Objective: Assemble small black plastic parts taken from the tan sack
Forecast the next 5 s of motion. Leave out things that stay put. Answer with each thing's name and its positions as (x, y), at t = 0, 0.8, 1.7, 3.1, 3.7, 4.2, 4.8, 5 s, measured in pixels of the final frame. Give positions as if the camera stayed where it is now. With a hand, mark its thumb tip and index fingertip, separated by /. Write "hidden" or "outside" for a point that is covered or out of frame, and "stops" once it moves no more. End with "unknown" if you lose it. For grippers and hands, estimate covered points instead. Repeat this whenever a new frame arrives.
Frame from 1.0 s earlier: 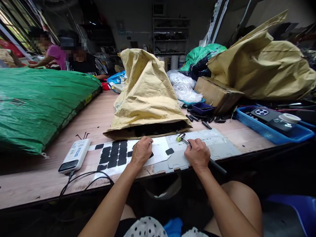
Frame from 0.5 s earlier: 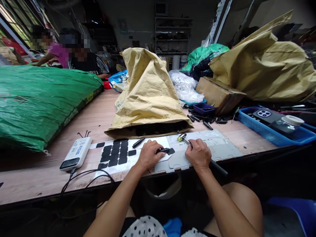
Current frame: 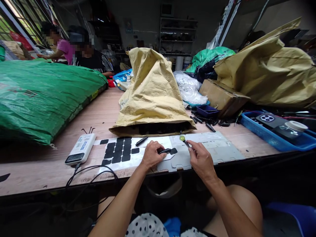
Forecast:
small mallet with yellow tip and black handle: (188, 144) (171, 154) (191, 144) (191, 144) (191, 144) (190, 143) (178, 146) (176, 150)
black pen-shaped plastic part: (142, 141) (142, 141) (142, 141) (142, 141) (142, 141) (168, 149) stops
left hand: (164, 154)/(165, 152) (163, 154)/(164, 154) (164, 150)/(166, 151) (168, 188)/(168, 190) (142, 142)/(139, 140) (168, 152)/(167, 148) stops
right hand: (191, 148)/(187, 141) (177, 158)/(169, 150) (196, 147)/(191, 141) (193, 145)/(191, 142) (193, 145)/(192, 142) (193, 145)/(191, 142) (181, 149)/(175, 141) (180, 151)/(173, 144)

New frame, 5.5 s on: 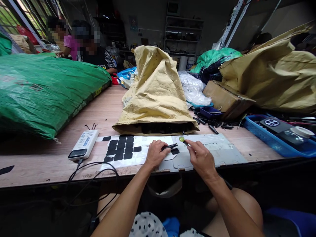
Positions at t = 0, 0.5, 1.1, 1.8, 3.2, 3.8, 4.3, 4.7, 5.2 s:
left hand: (169, 149)/(169, 149) (166, 144)/(166, 153) (168, 151)/(167, 147) (168, 152)/(168, 148) (163, 186)/(164, 187) (154, 131)/(156, 131) (166, 146)/(166, 144) (169, 151)/(168, 148) (168, 151)/(168, 148)
right hand: (190, 147)/(186, 140) (196, 145)/(190, 140) (196, 145)/(191, 140) (195, 145)/(191, 140) (195, 145)/(192, 141) (195, 145)/(192, 141) (195, 145)/(192, 141) (194, 144)/(191, 141) (186, 148)/(180, 140)

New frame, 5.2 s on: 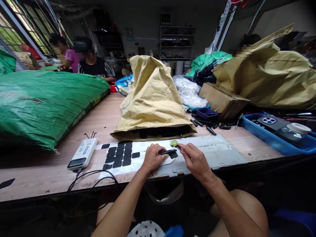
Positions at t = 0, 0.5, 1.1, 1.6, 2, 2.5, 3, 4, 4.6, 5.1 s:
small mallet with yellow tip and black handle: (180, 148) (172, 154) (190, 148) stops
black pen-shaped plastic part: (169, 152) (165, 153) (166, 145) (166, 146) (167, 149) (168, 152) (171, 162) hidden hidden hidden
black pen-shaped plastic part: hidden hidden hidden hidden hidden hidden hidden hidden (158, 136) (164, 152)
left hand: (167, 155)/(167, 152) (167, 156)/(166, 153) (160, 143)/(161, 153) (160, 144)/(161, 154) (163, 146)/(160, 155) (165, 152)/(164, 155) (167, 164)/(169, 164) (165, 150)/(166, 152) (158, 140)/(156, 138) (163, 155)/(162, 152)
right hand: (183, 151)/(177, 144) (176, 155)/(169, 149) (192, 148)/(188, 145) stops

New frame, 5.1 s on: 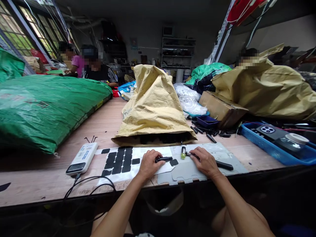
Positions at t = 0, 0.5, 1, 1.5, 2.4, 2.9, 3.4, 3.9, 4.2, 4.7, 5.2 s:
small mallet with yellow tip and black handle: (190, 155) (177, 154) (170, 157) (185, 152) (187, 155) stops
black pen-shaped plastic part: (164, 159) (164, 159) (164, 158) (163, 159) (162, 159) (162, 159) (162, 159) (175, 205) hidden hidden hidden
left hand: (163, 161)/(162, 158) (163, 162)/(163, 159) (163, 162)/(163, 159) (160, 162)/(162, 158) (159, 162)/(160, 158) (159, 162)/(160, 158) (160, 162)/(161, 158) (174, 209)/(174, 205) (163, 202)/(164, 199) (162, 143)/(163, 144) (185, 139)/(182, 138)
right hand: (192, 155)/(189, 153) (181, 156)/(175, 150) (174, 160)/(167, 154) (188, 154)/(183, 151) (190, 156)/(186, 154) stops

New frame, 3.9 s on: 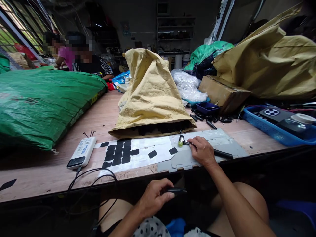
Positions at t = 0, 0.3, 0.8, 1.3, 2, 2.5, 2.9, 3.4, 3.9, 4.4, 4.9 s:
small mallet with yellow tip and black handle: (188, 143) (189, 143) (188, 143) (189, 143) (188, 143) (186, 140) (176, 147) (176, 143) (184, 142) stops
left hand: (174, 194)/(174, 191) (165, 188)/(166, 185) (160, 133)/(161, 134) (184, 127)/(181, 127) (166, 150)/(165, 148) (166, 151)/(165, 148) (166, 151)/(166, 148) (166, 152)/(166, 148) (165, 148)/(165, 148) (163, 145)/(162, 151) (163, 144)/(162, 152)
right hand: (192, 144)/(188, 141) (192, 144)/(188, 141) (192, 144)/(188, 141) (191, 144)/(188, 142) (191, 144)/(188, 142) (189, 142)/(184, 138) (181, 148)/(174, 143) (179, 145)/(173, 141) (186, 142)/(182, 140) stops

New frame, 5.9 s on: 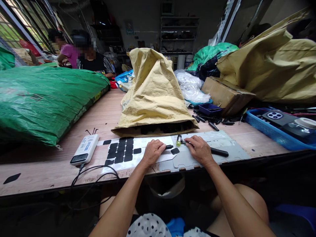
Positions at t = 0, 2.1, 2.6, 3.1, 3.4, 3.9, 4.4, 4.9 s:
small mallet with yellow tip and black handle: (186, 143) (186, 142) (186, 143) (187, 143) (180, 141) (175, 145) (187, 140) (187, 142)
black pen-shaped plastic part: hidden hidden (164, 143) (168, 150) stops
left hand: (165, 145)/(164, 152) (152, 127)/(152, 129) (163, 147)/(162, 144) (167, 152)/(167, 149) (167, 153)/(167, 147) (166, 153)/(165, 141) (163, 153)/(166, 149) (164, 153)/(166, 149)
right hand: (188, 143)/(185, 140) (188, 142)/(185, 140) (188, 142)/(185, 140) (190, 141)/(185, 138) (183, 143)/(178, 139) (179, 148)/(171, 144) (190, 141)/(185, 138) (190, 142)/(186, 139)

